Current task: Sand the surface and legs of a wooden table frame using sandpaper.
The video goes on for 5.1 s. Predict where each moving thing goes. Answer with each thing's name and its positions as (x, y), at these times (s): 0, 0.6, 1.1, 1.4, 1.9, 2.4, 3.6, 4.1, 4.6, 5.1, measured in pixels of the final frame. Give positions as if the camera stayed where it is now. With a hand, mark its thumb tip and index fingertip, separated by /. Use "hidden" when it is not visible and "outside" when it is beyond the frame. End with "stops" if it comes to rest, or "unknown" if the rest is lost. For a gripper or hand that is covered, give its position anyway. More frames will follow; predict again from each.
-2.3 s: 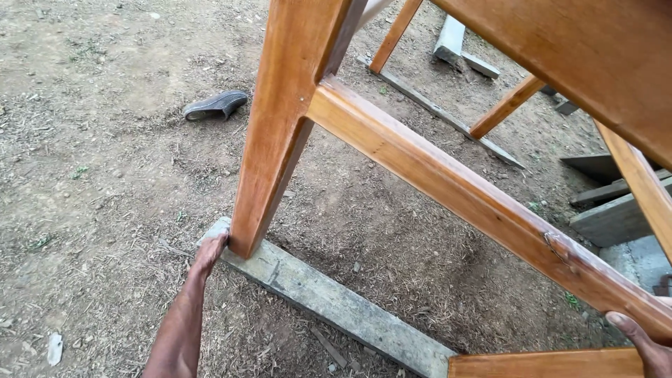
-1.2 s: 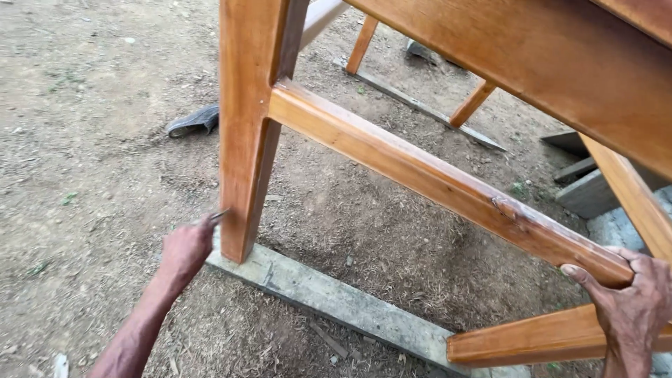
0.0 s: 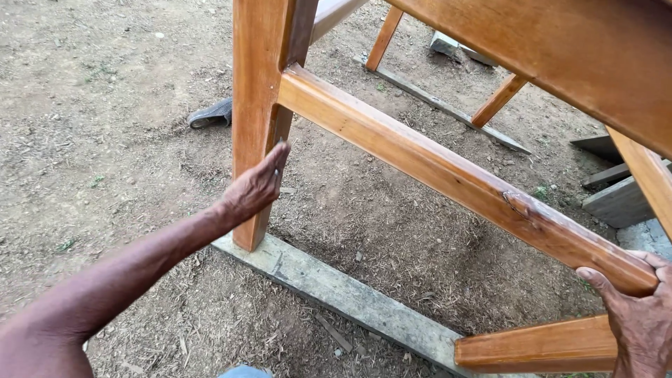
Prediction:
gray folded sandpaper: (282, 147) (289, 140) (294, 134) (282, 192) (283, 191) (286, 153) (286, 194) (264, 256) (300, 128) (283, 117)
left hand: (270, 180)/(280, 154) (252, 247)/(256, 235) (281, 152)/(284, 124) (257, 216)/(262, 200) (256, 213)/(267, 195) (276, 183)/(285, 155) (263, 209)/(272, 189) (266, 259)/(261, 266) (298, 133)/(295, 117) (272, 151)/(282, 122)
right hand: (579, 274)/(615, 271) (587, 281)/(630, 279) (585, 284)/(626, 280) (579, 286)/(630, 281) (573, 274)/(628, 274) (575, 275)/(629, 275) (573, 275)/(630, 275) (571, 274)/(628, 270) (559, 266)/(613, 263) (561, 269)/(616, 268)

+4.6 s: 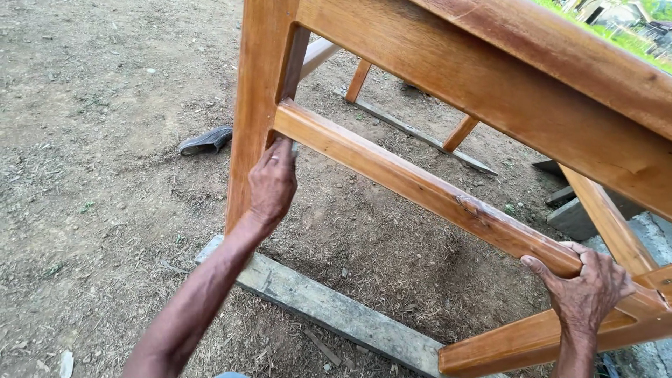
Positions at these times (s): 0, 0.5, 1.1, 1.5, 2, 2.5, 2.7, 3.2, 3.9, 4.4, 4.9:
gray folded sandpaper: (293, 150) (279, 141) (281, 140) (289, 147) (294, 148) (289, 144) (297, 145) (280, 158) (414, 211) (410, 209) (334, 171)
left hand: (292, 155)/(289, 141) (269, 171)/(278, 145) (263, 159)/(266, 145) (276, 161)/(270, 153) (279, 157)/(275, 150) (278, 160)/(280, 147) (285, 155)/(280, 149) (274, 154)/(279, 162) (388, 193)/(393, 187) (406, 209)/(395, 193) (333, 177)/(331, 164)

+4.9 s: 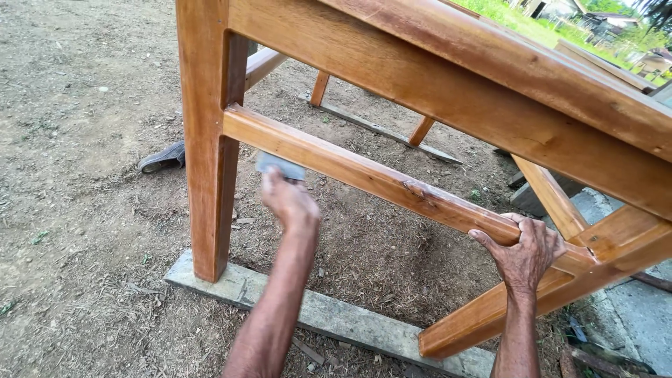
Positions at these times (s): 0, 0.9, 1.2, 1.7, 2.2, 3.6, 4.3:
gray folded sandpaper: (280, 167) (355, 165) (464, 220) (305, 143) (370, 173) (380, 176) (509, 239)
left hand: (279, 172)/(277, 161) (335, 180)/(359, 153) (441, 228)/(476, 215) (299, 160)/(323, 136) (371, 206)/(387, 193) (355, 172)/(364, 142) (291, 120)/(268, 135)
right hand: (470, 237)/(509, 222) (470, 238)/(509, 221) (497, 229)/(513, 217) (406, 178)/(424, 152) (382, 187)/(383, 156) (344, 178)/(367, 154) (478, 233)/(537, 235)

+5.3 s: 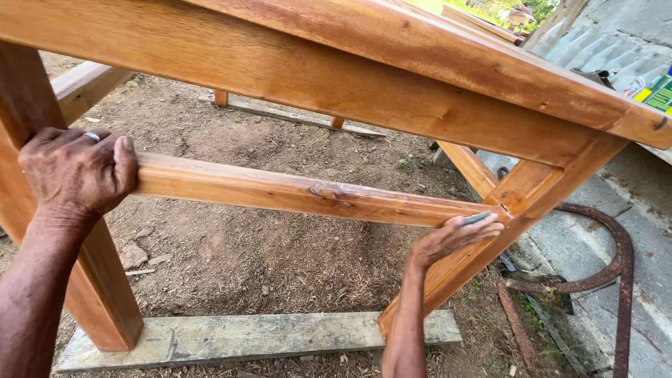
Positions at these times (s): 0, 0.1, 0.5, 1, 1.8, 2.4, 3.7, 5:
gray folded sandpaper: (476, 218) (481, 219) (388, 210) (482, 208) (411, 211) (306, 201) (525, 236) (556, 186)
left hand: (122, 143)/(114, 152) (106, 142)/(100, 153) unknown
right hand: (457, 222)/(492, 216) (460, 215)/(494, 218) (374, 220)/(406, 196) (461, 213)/(498, 201) (389, 210)/(409, 185) (314, 198)/(300, 175) (510, 238)/(533, 220) (545, 197)/(572, 180)

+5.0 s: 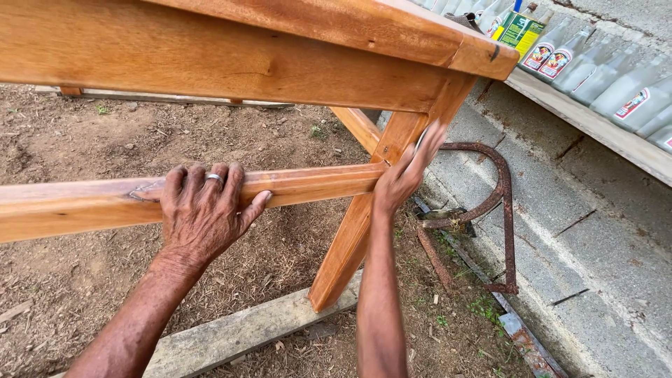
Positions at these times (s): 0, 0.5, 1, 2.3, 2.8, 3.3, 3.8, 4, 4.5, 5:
gray folded sandpaper: (422, 138) (435, 119) (450, 98) (392, 230) (396, 217) (484, 88) (469, 103) (478, 104) (405, 209) (391, 228)
right hand: (414, 151)/(436, 129) (359, 267)/(363, 264) (436, 114)/(463, 92) (391, 226)/(381, 225) (400, 203)/(394, 198) (488, 102)/(489, 89) (486, 88)/(488, 71) (490, 101)/(489, 87) (401, 205)/(409, 195) (395, 216)/(388, 215)

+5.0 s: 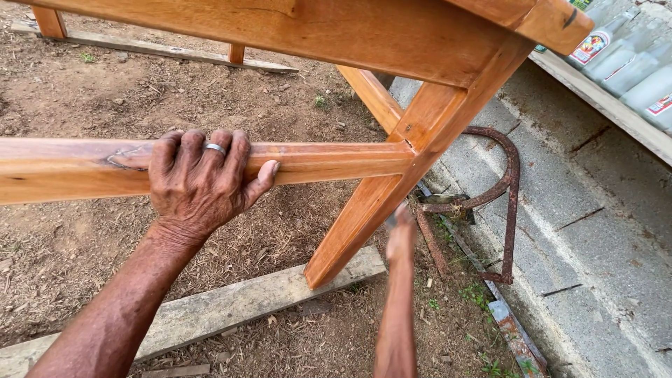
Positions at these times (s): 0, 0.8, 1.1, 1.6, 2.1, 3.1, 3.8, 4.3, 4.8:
gray folded sandpaper: (396, 217) (360, 261) (356, 271) (364, 202) (332, 248) (341, 241) (390, 192) (339, 261) (382, 206)
left hand: (271, 167)/(231, 137) (276, 164)/(239, 136) (278, 166)/(237, 138) (284, 174)/(239, 146) (283, 174)/(243, 144) (278, 171)/(238, 140) (271, 158)/(231, 131) stops
right hand: (402, 205)/(394, 203) (364, 251)/(366, 243) (359, 264)/(359, 266) (375, 217)/(358, 192) (338, 259)/(324, 237) (341, 253)/(333, 235) (386, 202)/(372, 187) (352, 264)/(329, 257) (382, 208)/(366, 198)

